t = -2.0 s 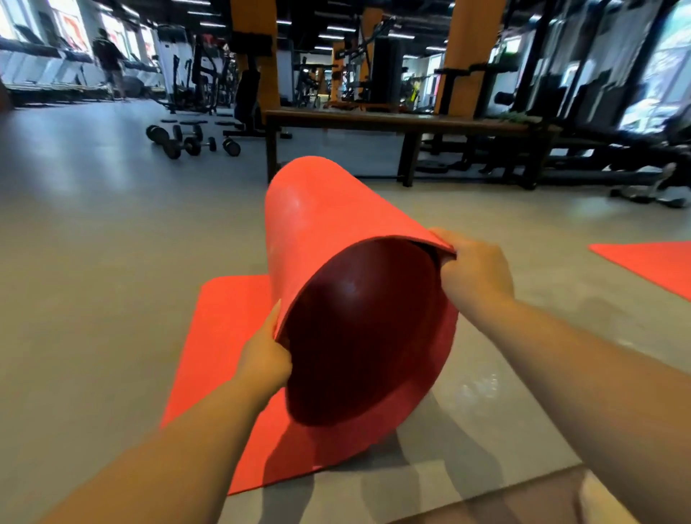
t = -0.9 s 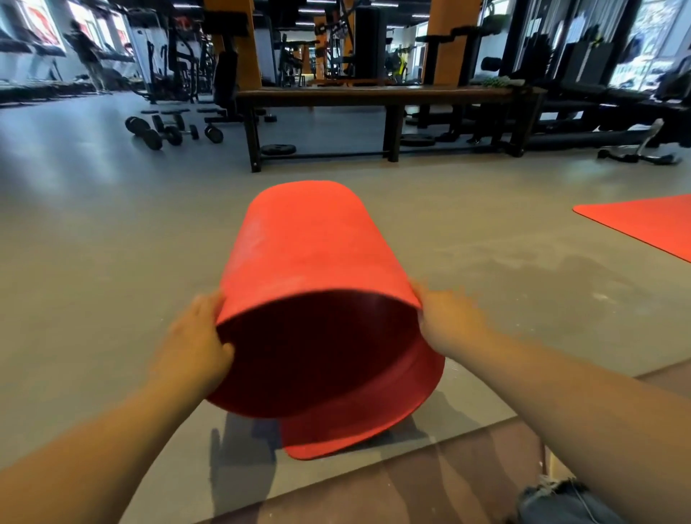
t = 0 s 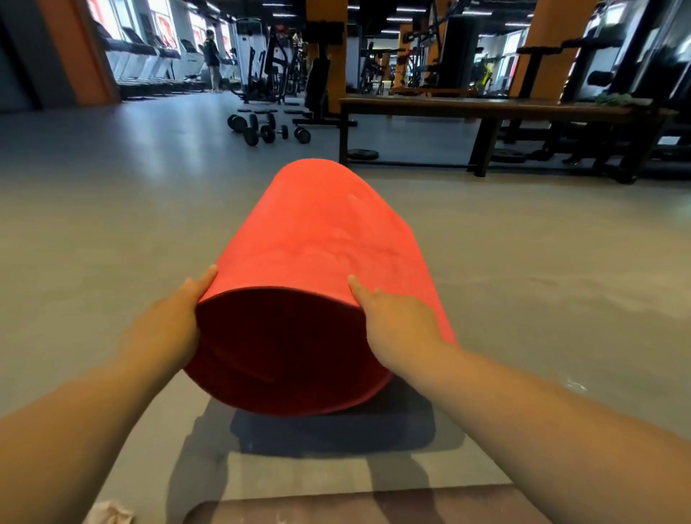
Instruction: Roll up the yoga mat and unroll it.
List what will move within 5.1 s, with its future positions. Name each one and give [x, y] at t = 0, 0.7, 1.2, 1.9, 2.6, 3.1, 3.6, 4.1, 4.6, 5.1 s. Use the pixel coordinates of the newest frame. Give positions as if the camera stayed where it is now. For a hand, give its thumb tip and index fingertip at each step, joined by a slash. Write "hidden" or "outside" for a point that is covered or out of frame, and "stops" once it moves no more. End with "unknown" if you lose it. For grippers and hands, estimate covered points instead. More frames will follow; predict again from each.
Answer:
red yoga mat with white smudges: [315, 281] [469, 291] [514, 300] [498, 270] [504, 280] [403, 243] [290, 229] [316, 200] [339, 284] [390, 309]
left hand: [197, 313]/[215, 264] [509, 331]/[539, 319] [405, 344]/[399, 299] [458, 209]/[475, 193] [393, 263]/[411, 228] [392, 132]/[419, 114] [227, 125]/[238, 130] [204, 235]/[236, 209] [256, 331]/[280, 294] [360, 347]/[372, 333]
right hand: [379, 307]/[348, 267] [569, 355]/[557, 327] [558, 338]/[559, 292] [556, 267]/[563, 217] [638, 238]/[639, 199] [515, 133]/[506, 139] [455, 145]/[444, 139] [394, 246]/[372, 214] [347, 322]/[330, 296] [432, 397]/[433, 401]

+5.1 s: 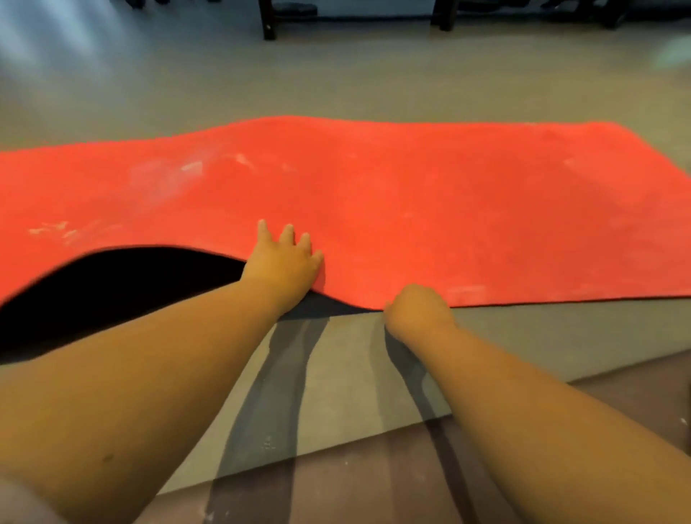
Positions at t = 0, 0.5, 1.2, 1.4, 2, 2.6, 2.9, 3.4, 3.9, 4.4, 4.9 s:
red yoga mat with white smudges: [335, 205] [362, 206] [514, 218] [525, 229] [416, 251] [264, 285] [263, 289] [331, 272] [425, 249] [601, 209] outside
left hand: [298, 264]/[314, 242] [321, 264]/[351, 243] [597, 285]/[631, 268] [604, 302]/[628, 286] [357, 388]/[354, 325] [146, 466]/[167, 403] [173, 427]/[200, 392] [233, 393]/[269, 366] [392, 375]/[417, 309] [513, 296]/[573, 254] [528, 305]/[626, 286]
right hand: [398, 311]/[400, 314] [468, 268]/[463, 256] outside/[685, 263] outside/[676, 276] [453, 326]/[461, 345] [197, 457]/[184, 382] [248, 409]/[213, 373] [341, 361]/[300, 339] [475, 331]/[446, 291] outside/[667, 265] outside

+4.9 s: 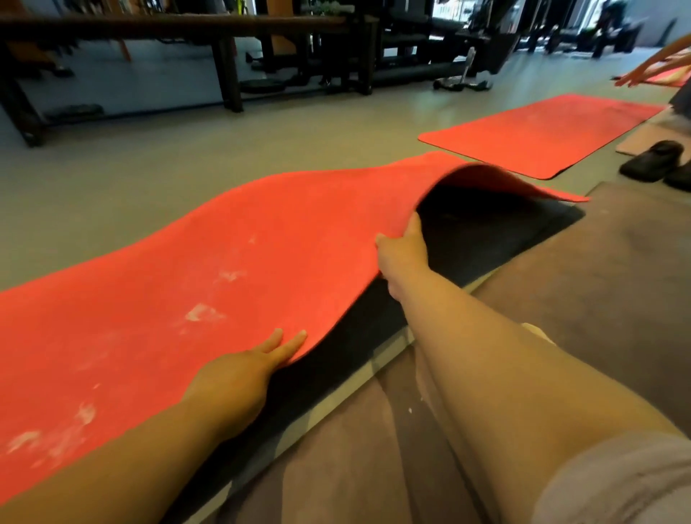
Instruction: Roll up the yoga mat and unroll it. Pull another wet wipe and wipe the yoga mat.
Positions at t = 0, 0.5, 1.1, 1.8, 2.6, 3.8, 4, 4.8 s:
red yoga mat with white smudges: [243, 276] [286, 292] [192, 356] outside stops
left hand: [248, 372]/[303, 328] [313, 377]/[351, 348] [253, 434]/[297, 391] outside unknown
right hand: [377, 238]/[395, 210] [412, 303]/[407, 297] [373, 361]/[365, 363] [46, 510]/outside unknown

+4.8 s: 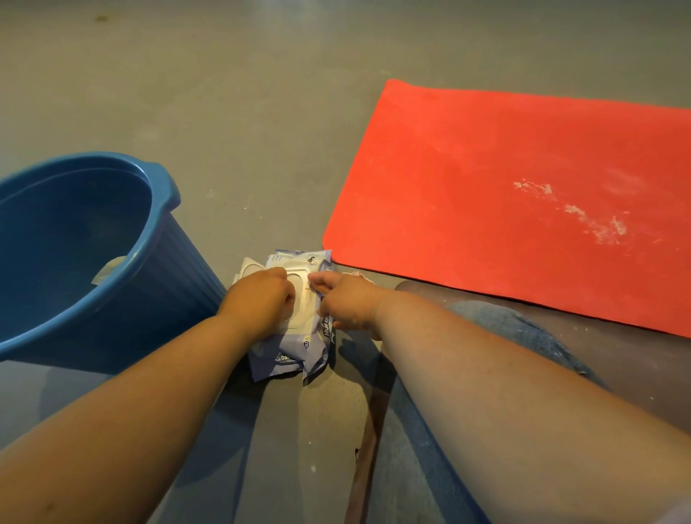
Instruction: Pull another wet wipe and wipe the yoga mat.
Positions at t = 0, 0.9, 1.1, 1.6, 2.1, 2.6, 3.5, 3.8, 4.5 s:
pack of wet wipes with blue label: [292, 316] [289, 317] [292, 315] [297, 308] [271, 289] [244, 269] stops
white wet wipe: hidden [332, 223] [345, 234] [375, 256] [410, 211] [367, 220] [326, 245] [340, 216] [332, 253]
left hand: [290, 296]/[287, 297] [287, 266]/[269, 266] [295, 297]/[292, 280] [323, 303]/[304, 279] [317, 286]/[304, 240] [327, 245]/[327, 227] [309, 240]/[308, 224] stops
right hand: [329, 308]/[306, 278] [342, 212]/[333, 211] [360, 231]/[354, 230] [381, 259]/[377, 246] [420, 210]/[419, 181] [368, 214]/[374, 228] [335, 249]/[329, 247] [349, 214]/[339, 216] [343, 248]/[336, 252]

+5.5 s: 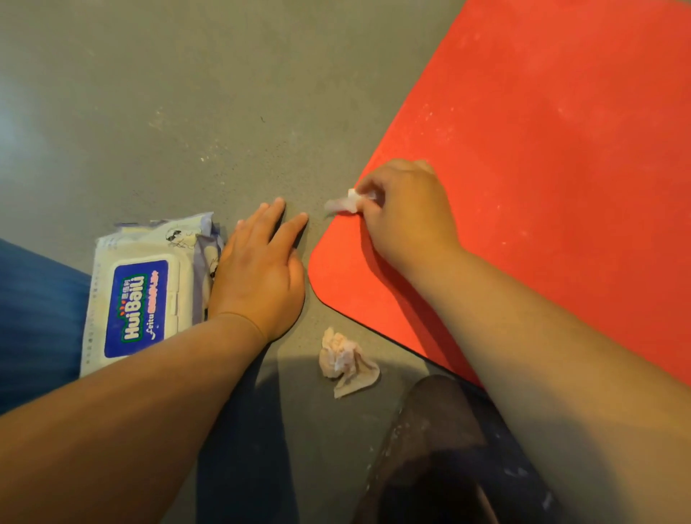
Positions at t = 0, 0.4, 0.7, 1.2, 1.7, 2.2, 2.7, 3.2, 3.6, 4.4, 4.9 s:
white wet wipe: [349, 202] [361, 217] [315, 287] [346, 313] [377, 283] [396, 275] [428, 275] [438, 261] [444, 333] [410, 309] [409, 343]
left hand: [291, 249]/[298, 212] [293, 248]/[299, 212] [294, 247]/[298, 210] [289, 246]/[295, 209] [293, 247]/[297, 210] [303, 262]/[322, 226] [324, 255]/[326, 233] [325, 253]/[323, 230] [324, 254]/[321, 228] [319, 250]/[322, 227] [371, 225]/[375, 183]
right hand: [363, 198]/[358, 191] [378, 215]/[366, 209] [329, 300]/[319, 301] [364, 315]/[349, 314] [404, 289]/[383, 286] [423, 281]/[401, 281] [456, 282]/[430, 280] [463, 268]/[439, 268] [471, 342]/[453, 341] [437, 320]/[419, 313] [435, 357]/[418, 349]

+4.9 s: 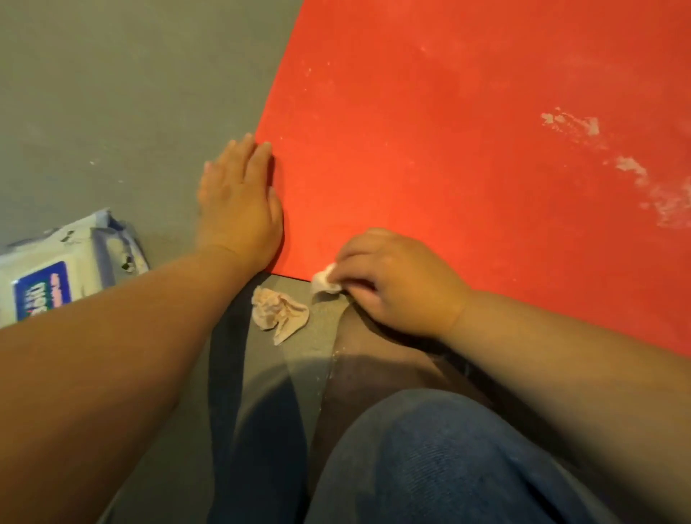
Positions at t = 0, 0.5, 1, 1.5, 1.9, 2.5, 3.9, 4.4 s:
white wet wipe: [326, 281] [388, 263] [406, 140] [442, 158] [424, 235] [388, 196] [426, 123] [429, 85]
left hand: [270, 186]/[264, 146] [308, 206]/[299, 168] [305, 207]/[297, 170] [305, 206]/[296, 168] [307, 206]/[297, 168] [306, 205]/[297, 168] [306, 185]/[281, 137] [303, 177]/[266, 131]
right hand: [351, 286]/[336, 284] [409, 267]/[404, 269] [420, 144]/[408, 148] [460, 153]/[442, 157] [434, 230]/[431, 229] [406, 199]/[394, 197] [442, 119]/[438, 122] [436, 77]/[441, 76]

